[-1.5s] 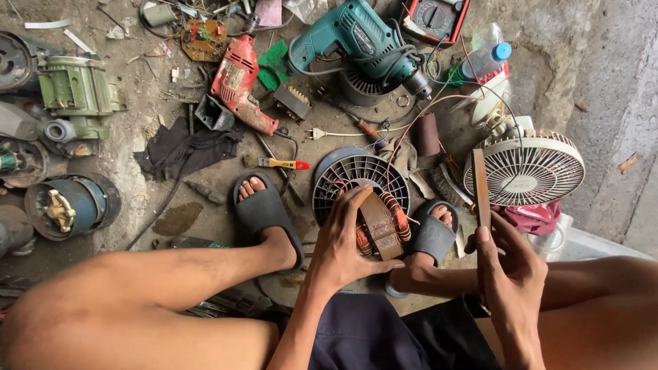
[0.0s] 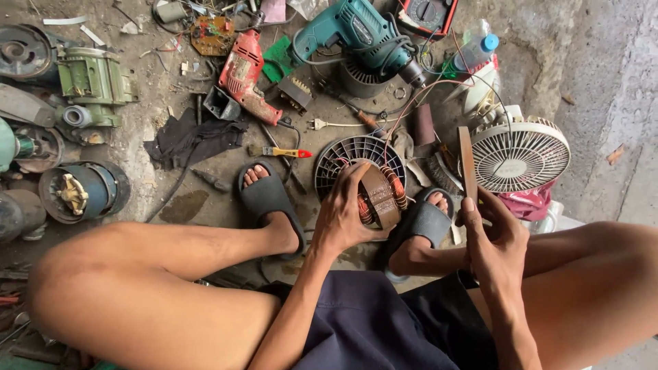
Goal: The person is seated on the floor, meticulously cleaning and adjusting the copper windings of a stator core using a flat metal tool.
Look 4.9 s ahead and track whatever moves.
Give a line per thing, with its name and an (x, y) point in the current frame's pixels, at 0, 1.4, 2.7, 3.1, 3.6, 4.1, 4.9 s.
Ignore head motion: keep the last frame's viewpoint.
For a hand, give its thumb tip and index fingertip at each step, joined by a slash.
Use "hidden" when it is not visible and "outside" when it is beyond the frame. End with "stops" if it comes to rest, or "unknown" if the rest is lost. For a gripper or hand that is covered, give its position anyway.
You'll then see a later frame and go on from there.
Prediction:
stator core with copper windings: (379, 197) (422, 253) (369, 178) (370, 175) (373, 173) (373, 189) (373, 177)
flat rusty metal file: (469, 180) (506, 194) (383, 191) (379, 196) (370, 168) (385, 215) (382, 190)
left hand: (401, 235)/(369, 163) (446, 290)/(411, 189) (397, 217)/(358, 137) (391, 205)/(358, 140) (378, 198)/(359, 145) (383, 212)/(362, 155) (386, 212)/(360, 145)
right hand: (470, 199)/(472, 186) (504, 219)/(507, 199) (385, 222)/(384, 184) (379, 230)/(379, 195) (373, 204)/(370, 169) (396, 266)/(392, 231) (386, 221)/(387, 192)

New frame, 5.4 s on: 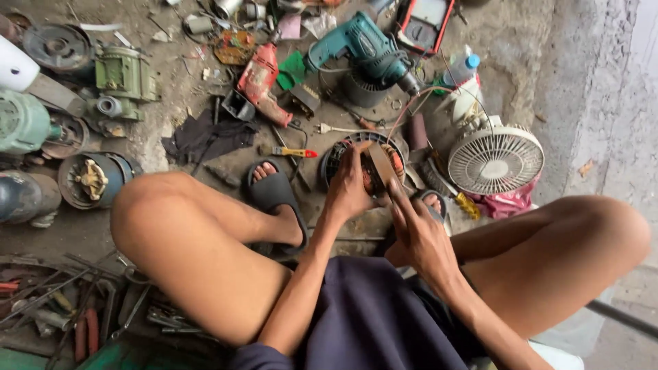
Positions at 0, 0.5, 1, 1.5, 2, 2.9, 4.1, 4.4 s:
stator core with copper windings: (377, 170) (375, 172) (371, 170) (371, 172) (373, 173) (374, 171) (376, 183) (376, 178)
flat rusty metal file: (391, 183) (386, 178) (386, 181) (378, 171) (384, 186) (376, 159) (385, 202) (385, 198)
left hand: (391, 205)/(369, 142) (385, 205)/(365, 149) (387, 202)/(364, 144) (378, 200)/(362, 150) (382, 206)/(363, 148) (384, 197)/(365, 150) (386, 211)/(369, 152) (385, 216)/(368, 152)
right hand: (393, 212)/(389, 182) (386, 206)/(386, 177) (389, 216)/(386, 183) (381, 195)/(383, 171) (385, 214)/(382, 186) (380, 185)/(374, 161) (387, 222)/(385, 193) (387, 229)/(384, 199)

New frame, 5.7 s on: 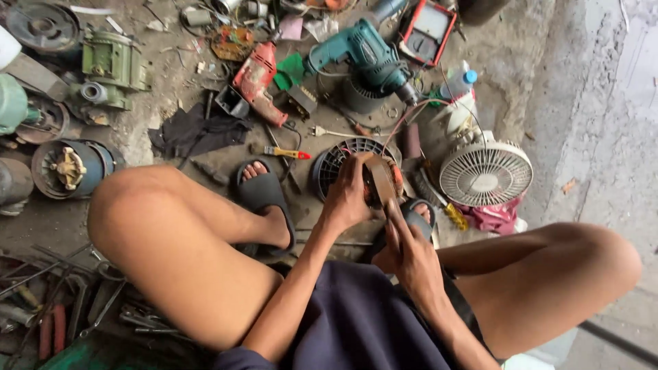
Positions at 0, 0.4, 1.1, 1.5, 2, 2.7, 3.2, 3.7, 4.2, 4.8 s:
flat rusty metal file: (390, 201) (387, 182) (386, 187) (392, 168) (397, 191) (402, 208) (439, 175) (530, 139) (483, 107) (465, 145)
left hand: (390, 217)/(372, 155) (378, 214)/(374, 162) (366, 211)/(365, 161) (383, 197)/(375, 161) (391, 213)/(382, 155) (398, 214)/(386, 158) (403, 216)/(387, 160) (418, 223)/(390, 157) (411, 179)/(388, 151) (377, 165)/(370, 162)
right hand: (387, 231)/(387, 200) (382, 206)/(396, 190) (388, 216)/(390, 192) (394, 198)/(396, 170) (398, 232)/(401, 197) (405, 248)/(408, 214) (438, 198)/(464, 163) (529, 171)/(534, 155) (487, 136)/(486, 132) (460, 164)/(468, 171)

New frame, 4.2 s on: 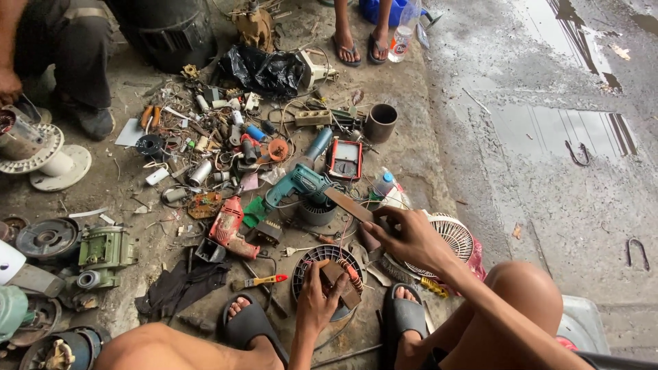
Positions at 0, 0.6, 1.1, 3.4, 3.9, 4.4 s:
flat rusty metal file: (358, 212) (375, 238) (366, 269) (339, 239) (337, 205) (329, 217)
left hand: (346, 277)/(329, 262) (321, 275)/(319, 275) (355, 313)/(322, 267) unknown
right hand: (364, 228)/(373, 225) (376, 253)/(388, 255) (371, 284)/(390, 288) (338, 255)/(356, 252) (338, 221)/(355, 222) (333, 230)/(349, 226)

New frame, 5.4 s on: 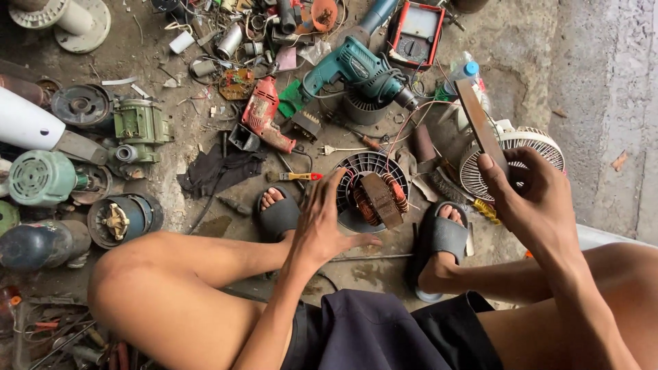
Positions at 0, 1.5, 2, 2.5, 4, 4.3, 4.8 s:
stator core with copper windings: (379, 199) (373, 217) (375, 231) (374, 197) (370, 183) (373, 184) (376, 183)
flat rusty metal file: (483, 132) (485, 135) (483, 147) (460, 159) (370, 187) (370, 196) (371, 181)
left hand: (382, 241)/(343, 168) (396, 241)/(357, 181) (396, 255)/(354, 189) (392, 220)/(357, 167) (389, 216)/(350, 158) (381, 215)/(353, 156) (365, 207)/(355, 161)
right hand: (484, 162)/(491, 164) (484, 171)/(501, 165) (481, 180)/(500, 174) (458, 189)/(480, 184) (379, 220)/(379, 192) (377, 225)/(374, 201) (381, 212)/(375, 188)

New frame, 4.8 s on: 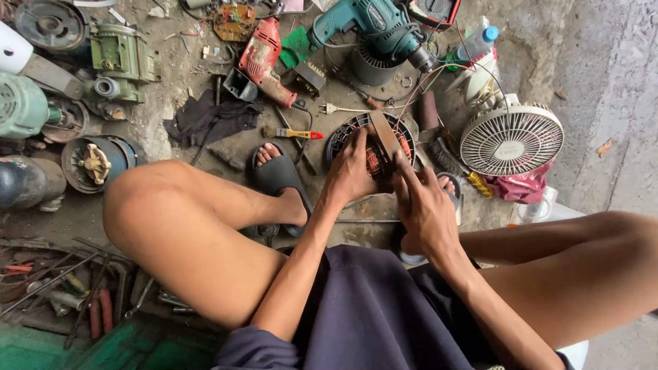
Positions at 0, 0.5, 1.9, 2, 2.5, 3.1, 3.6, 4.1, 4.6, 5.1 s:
stator core with copper windings: (382, 156) (383, 155) (378, 162) (383, 155) (379, 164) (381, 170) (378, 163) (380, 174) (377, 156) (380, 171)
flat rusty metal file: (392, 149) (397, 162) (381, 144) (394, 156) (394, 171) (401, 193) (383, 149) (398, 198) (384, 145) (394, 185)
left hand: (373, 178)/(369, 129) (388, 181)/(373, 127) (371, 176)/(363, 134) (372, 180)/(366, 132) (392, 194)/(373, 141) (389, 200)/(374, 139) (386, 189)/(368, 140) (388, 201)/(370, 142) (378, 185)/(366, 136) (390, 198)/(370, 142)
right hand: (398, 183)/(394, 157) (401, 195)/(395, 170) (391, 178)/(391, 155) (398, 190)/(396, 165) (398, 199)/(396, 181) (406, 211)/(402, 190) (392, 184)/(392, 164) (404, 222)/(401, 199) (393, 183)/(390, 162) (402, 226)/(402, 201)

